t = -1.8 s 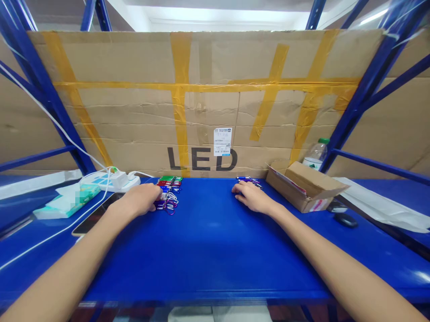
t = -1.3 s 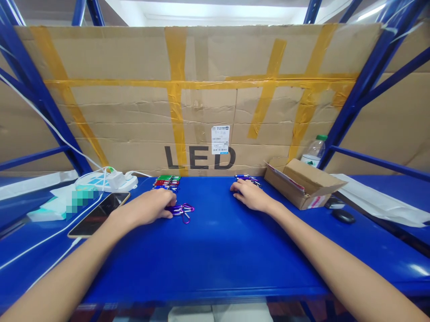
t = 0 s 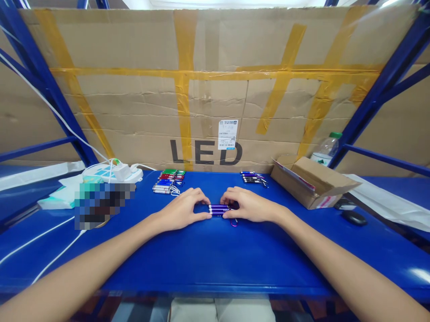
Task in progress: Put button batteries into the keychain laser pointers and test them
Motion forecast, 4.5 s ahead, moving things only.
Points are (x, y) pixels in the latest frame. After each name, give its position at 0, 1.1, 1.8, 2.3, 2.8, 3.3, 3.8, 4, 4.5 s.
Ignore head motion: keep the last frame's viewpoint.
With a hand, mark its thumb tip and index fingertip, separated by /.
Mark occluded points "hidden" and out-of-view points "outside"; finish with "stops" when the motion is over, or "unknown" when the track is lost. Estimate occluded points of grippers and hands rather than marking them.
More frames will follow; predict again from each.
purple keychain laser pointer: (218, 207) (218, 207) (216, 206) (213, 206) (218, 203) (217, 201) (216, 201) (213, 195) (213, 194)
left hand: (210, 215)/(210, 206) (210, 214)/(210, 206) (209, 195)/(209, 192) (202, 182)/(204, 184) (202, 182)/(203, 183) (205, 184)/(205, 188) (212, 201)/(210, 201) (210, 194)/(207, 194) (211, 197)/(211, 196)
right hand: (223, 217)/(224, 208) (222, 217)/(224, 207) (221, 216)/(222, 210) (221, 219)/(221, 217) (225, 208)/(223, 205) (222, 203)/(221, 202) (217, 205)/(217, 202) (220, 200)/(217, 197) (221, 194)/(219, 192)

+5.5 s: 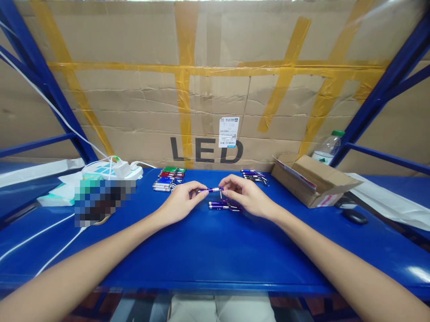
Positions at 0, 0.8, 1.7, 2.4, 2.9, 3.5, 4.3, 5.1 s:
purple keychain laser pointer: (212, 191) (212, 193) (207, 191) (205, 191) (205, 191) (205, 193) (208, 199) (213, 206)
purple carabiner clip: (224, 193) (227, 188) (222, 191) (221, 192) (221, 192) (219, 193) (217, 194) (215, 191)
left hand: (209, 191)/(209, 192) (209, 194)/(211, 193) (208, 195)/(210, 191) (209, 192)/(210, 190) (208, 193)/(210, 190) (208, 196)/(212, 191) (214, 202)/(213, 203) (219, 210)/(221, 209)
right hand: (222, 192)/(220, 189) (225, 183)/(226, 181) (221, 193)/(224, 192) (221, 197)/(212, 194) (221, 195)/(212, 191) (222, 200)/(215, 196) (223, 198)/(217, 198) (220, 196)/(213, 194)

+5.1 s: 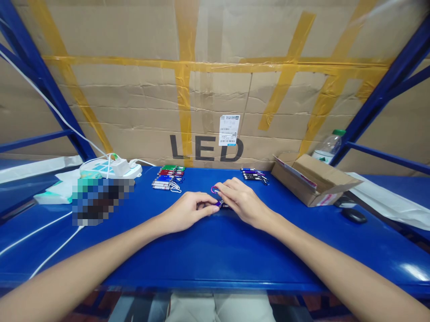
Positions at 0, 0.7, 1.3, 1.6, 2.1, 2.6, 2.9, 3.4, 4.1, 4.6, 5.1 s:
purple carabiner clip: (215, 190) (228, 191) (240, 197) hidden hidden hidden hidden hidden hidden hidden hidden
left hand: (219, 208)/(221, 208) (213, 199)/(213, 199) (214, 202)/(214, 201) (216, 204)/(216, 204) (214, 202)/(214, 201) (215, 203)/(214, 203) (215, 206)/(212, 205) (214, 202)/(214, 205) (216, 208)/(216, 202) (214, 202)/(216, 201) (214, 199)/(216, 204)
right hand: (220, 195)/(213, 193) (232, 192)/(226, 192) (246, 199)/(243, 198) (242, 198)/(238, 198) (228, 205)/(232, 201) (221, 202)/(226, 201) (229, 187)/(230, 190) (228, 188)/(227, 193) (220, 200)/(224, 206) (217, 200)/(221, 205) (219, 199)/(219, 202)

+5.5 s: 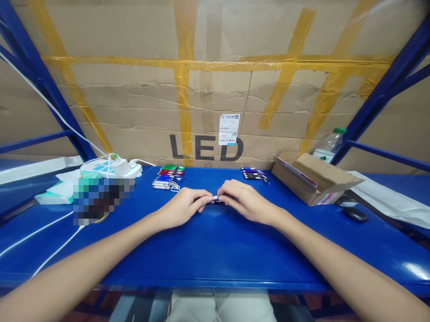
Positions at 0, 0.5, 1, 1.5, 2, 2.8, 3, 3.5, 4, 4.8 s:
small silver end cap: (216, 198) (216, 197) (217, 195) (216, 196) (218, 198) (228, 197) (231, 196) (240, 204) (243, 215) (243, 215)
left hand: (213, 197)/(208, 209) (216, 194)/(214, 206) (214, 196)/(215, 198) (212, 197)/(216, 197) (215, 199)/(216, 201) (217, 202)/(218, 199) (216, 201)/(217, 199) (216, 204)/(217, 200) (216, 205)/(217, 201) (217, 206)/(219, 204)
right hand: (220, 198)/(219, 202) (221, 197)/(219, 201) (219, 197)/(220, 200) (219, 195)/(220, 201) (220, 196)/(223, 204) (229, 192)/(235, 201) (231, 192)/(239, 200) (241, 204)/(248, 209) (242, 200)/(245, 202) (241, 205)/(244, 209)

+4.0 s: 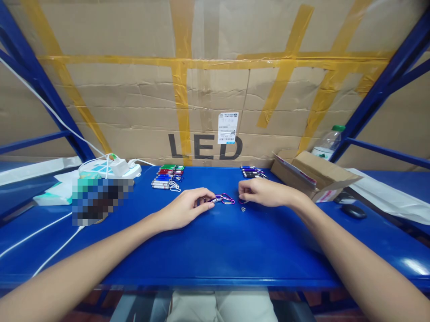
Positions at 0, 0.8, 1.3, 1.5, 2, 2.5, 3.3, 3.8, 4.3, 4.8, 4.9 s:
purple keychain laser pointer: (206, 201) (207, 202) (210, 210) stops
purple carabiner clip: (245, 202) (242, 209) (245, 214) (245, 214) hidden hidden hidden hidden hidden hidden hidden
left hand: (216, 204)/(216, 200) (216, 205)/(218, 202) (217, 214)/(222, 212) (216, 214)/(221, 210) (215, 212)/(218, 213) (214, 210)/(215, 210) (211, 208)/(210, 207) (210, 199)/(207, 200) stops
right hand: (241, 198)/(245, 201) (241, 203)/(243, 208) (228, 204)/(233, 208) (229, 205)/(232, 209) (228, 206)/(228, 208) (226, 214)/(221, 211) (224, 217)/(227, 216) (232, 214)/(227, 213) (230, 213)/(230, 211) (235, 209)/(232, 209) (236, 209)/(232, 210)

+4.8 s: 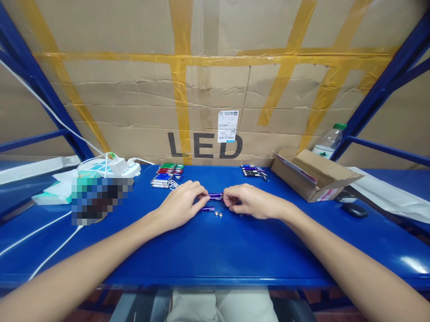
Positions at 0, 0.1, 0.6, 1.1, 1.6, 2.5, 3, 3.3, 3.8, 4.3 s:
right hand: (235, 208)/(232, 208) (236, 208)/(233, 209) (233, 210)/(232, 210) (224, 214)/(223, 212) (226, 215)/(228, 212) (230, 213)/(230, 210) (225, 214)/(228, 213) (223, 215)/(227, 213) (232, 208)/(227, 207) (216, 214)/(220, 212)

